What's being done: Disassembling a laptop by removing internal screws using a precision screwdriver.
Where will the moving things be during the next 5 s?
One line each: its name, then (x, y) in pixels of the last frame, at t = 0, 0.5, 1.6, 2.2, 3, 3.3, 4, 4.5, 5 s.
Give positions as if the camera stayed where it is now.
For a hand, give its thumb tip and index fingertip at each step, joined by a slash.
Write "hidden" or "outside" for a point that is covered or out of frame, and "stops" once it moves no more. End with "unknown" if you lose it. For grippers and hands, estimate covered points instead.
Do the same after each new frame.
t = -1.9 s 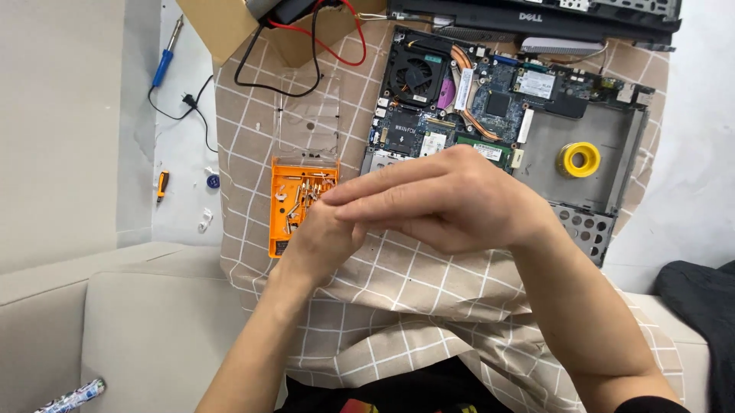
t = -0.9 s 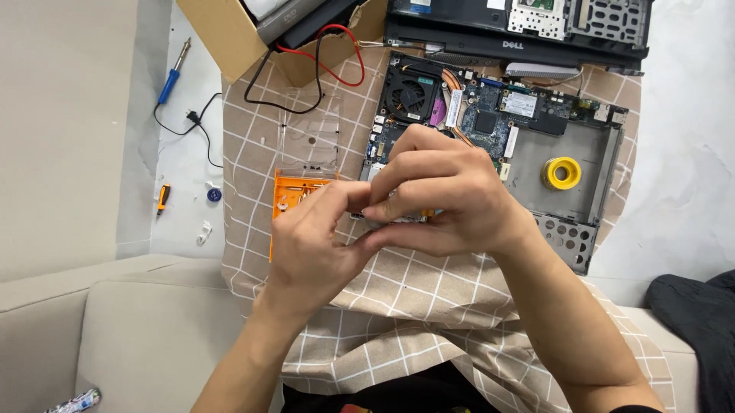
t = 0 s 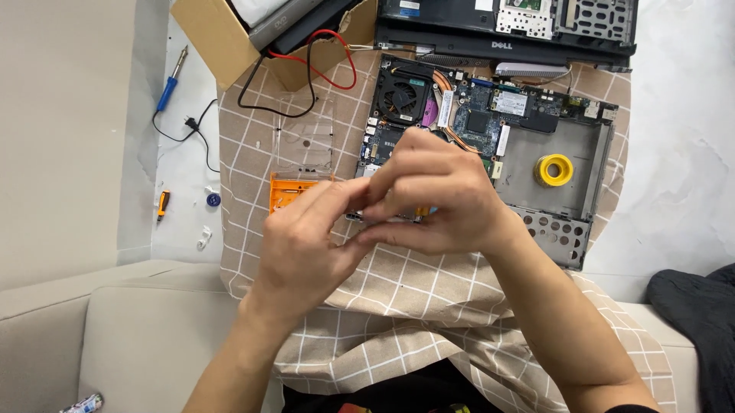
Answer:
blue and grey screwdriver: hidden (319, 211) (281, 213) (194, 222) (161, 241) (225, 238) (249, 247) (238, 253) (238, 259)
left hand: (383, 234)/(372, 180) (330, 231)/(301, 169) (265, 219)/(226, 176) (202, 225)/(161, 204) (65, 247)/(39, 202) (114, 236)/(93, 174) (117, 255)/(90, 179) (104, 276)/(62, 205) (262, 264)/(119, 252)
right hand: (363, 232)/(376, 222) (397, 203)/(393, 195) (370, 247)/(366, 234) (290, 192)/(292, 181) (351, 280)/(345, 242) (409, 300)/(424, 276) (452, 310)/(496, 275) (457, 305)/(501, 278) (432, 245)/(460, 203)

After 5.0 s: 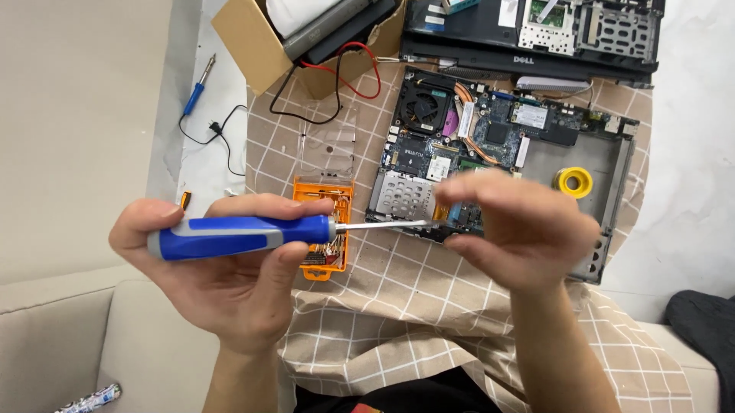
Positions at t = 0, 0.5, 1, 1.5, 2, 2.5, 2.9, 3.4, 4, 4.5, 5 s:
blue and grey screwdriver: (281, 232) (351, 225) (370, 218) (384, 214) hidden hidden hidden (387, 217) (270, 238) (295, 234) (278, 232)
orange screwdriver bit case with clear lid: (324, 197) (324, 197) (324, 197) (324, 197) (324, 197) (324, 197) (324, 197) (324, 197) (324, 197) (317, 226) (314, 227)
left hand: (301, 239)/(184, 217) (370, 227)/(350, 205) (380, 221)/(367, 198) (396, 225)/(393, 194) (403, 225)/(411, 188) (402, 231)/(413, 200) (407, 231)/(413, 201) (392, 231)/(394, 196) (283, 244)/(277, 208) (313, 281)/(297, 229) (288, 242)/(277, 231)
right hand: (452, 231)/(480, 189) (403, 222)/(404, 179) (405, 214)/(404, 190) (399, 218)/(392, 199) (389, 229)/(390, 208) (394, 226)/(391, 207) (394, 223)/(391, 209) (389, 219)/(390, 207) (295, 212)/(296, 205) (297, 216)/(298, 201) (305, 205)/(301, 201)

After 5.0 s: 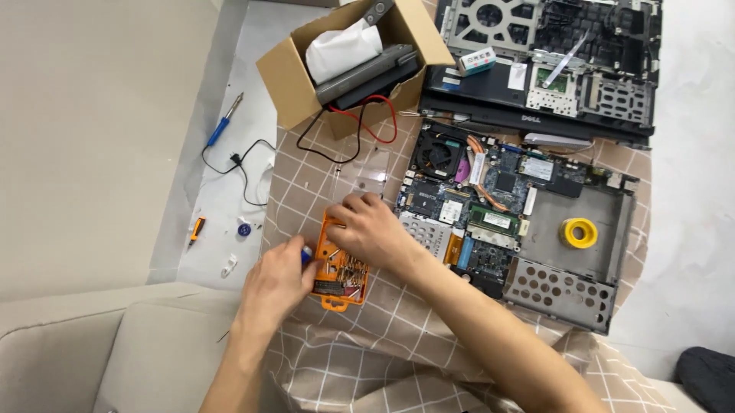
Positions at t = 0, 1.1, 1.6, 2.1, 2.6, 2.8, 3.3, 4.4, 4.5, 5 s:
blue and grey screwdriver: (305, 256) (335, 255) (345, 257) (301, 227) (309, 245) (318, 252) (337, 278) (282, 271) (297, 270) (265, 263)
orange screwdriver bit case with clear lid: (343, 252) (347, 228) (342, 229) (347, 227) (351, 226) (352, 227) (350, 225) (372, 235) stops
left hand: (314, 265)/(304, 254) (339, 263)/(334, 251) (344, 260)/(337, 254) (329, 224)/(321, 218) (322, 243)/(316, 234) (328, 251)/(324, 239) (352, 280)/(348, 267) (161, 260)/(190, 249) (169, 259)/(199, 246) (129, 269)/(163, 249)
right hand: (335, 232)/(332, 228) (354, 229)/(350, 219) (356, 226)/(351, 219) (357, 224)/(352, 216) (358, 225)/(351, 218) (358, 225)/(351, 217) (358, 223)/(352, 216) (407, 311)/(412, 272) (433, 327)/(448, 280) (407, 274)/(426, 257)

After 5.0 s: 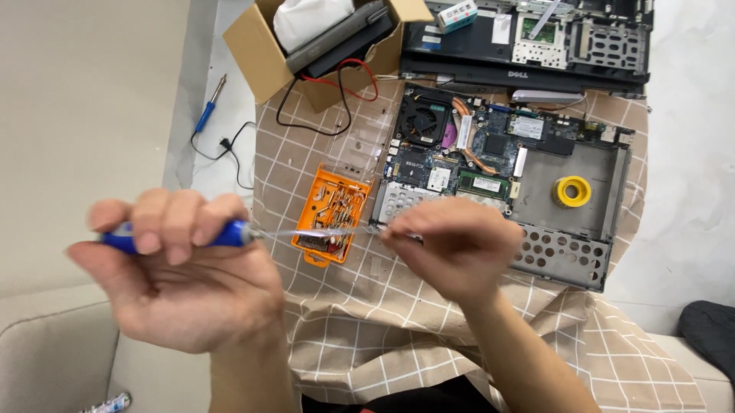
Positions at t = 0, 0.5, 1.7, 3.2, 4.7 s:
blue and grey screwdriver: (232, 234) (267, 241) (259, 221) (289, 219) (330, 175)
orange screwdriver bit case with clear lid: (336, 198) (336, 198) (324, 199) (329, 199) (387, 178)
left hand: (84, 244)/(110, 219) (251, 244)/(258, 229) (203, 201)/(215, 197) (276, 222)/(282, 209) (309, 124)/(311, 122)
right hand: (385, 239)/(400, 219) (320, 198)/(316, 195) (365, 232)/(356, 208) (361, 235)/(356, 211) (371, 224)/(375, 209)

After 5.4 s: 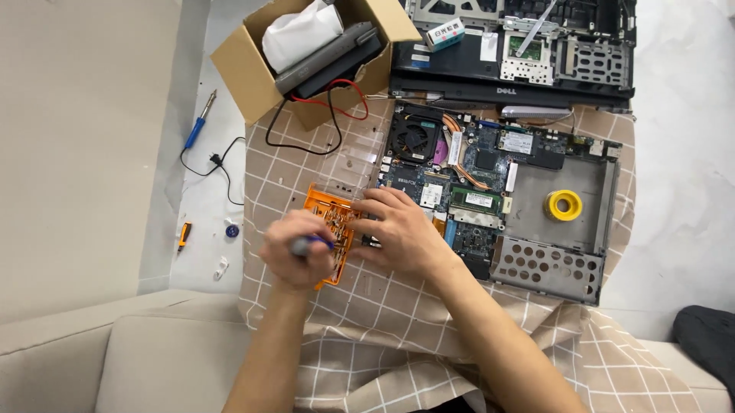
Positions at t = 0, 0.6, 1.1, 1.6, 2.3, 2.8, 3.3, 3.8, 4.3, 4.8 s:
blue and grey screwdriver: (312, 243) (335, 326) (339, 321) (351, 315) (354, 207) (284, 282) (247, 284) (302, 330) (195, 297) (226, 292)
orange screwdriver bit case with clear lid: (331, 218) (318, 227) (322, 226) (322, 226) (326, 246) (324, 223) (319, 227) (310, 228) (302, 229) (308, 231)
left hand: (311, 248)/(307, 229) (357, 331)/(351, 328) (361, 330)/(354, 329) (371, 323)/(372, 324) (376, 213)/(363, 172) (312, 292)/(284, 273) (250, 279)/(214, 279) (316, 327)/(312, 326) (197, 299)/(138, 303) (232, 295)/(180, 285)
right hand: (351, 253)/(348, 225) (346, 257)/(346, 232) (347, 256)/(347, 219) (351, 251)/(348, 218) (350, 254)/(362, 232) (351, 243)/(351, 220) (346, 247)/(345, 219) (339, 249)/(340, 219) (310, 293)/(300, 211) (330, 300)/(312, 215)

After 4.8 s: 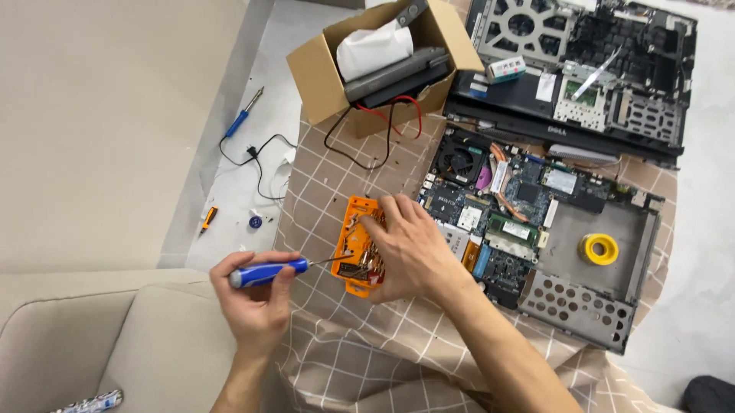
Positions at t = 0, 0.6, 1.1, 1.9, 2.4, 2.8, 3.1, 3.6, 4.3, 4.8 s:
blue and grey screwdriver: (287, 268) (298, 243) (287, 233) (291, 247) (292, 237) (298, 226) (301, 219) (313, 224) (301, 224) (270, 238)
left hand: (292, 272)/(249, 254) (295, 232)/(258, 218) (289, 217)/(250, 207) (286, 233)/(249, 231) (291, 221)/(250, 214) (296, 210)/(259, 199) (308, 211)/(271, 185) (339, 224)/(311, 193) (285, 206)/(235, 185) (267, 221)/(214, 204)
right hand: (369, 296)/(367, 213) (380, 289)/(368, 217) (374, 287)/(367, 219) (372, 276)/(358, 256) (382, 279)/(358, 264) (376, 280)/(361, 262) (373, 288)/(361, 263) (379, 281)/(364, 264) (383, 251)/(379, 237) (361, 218)/(361, 217)

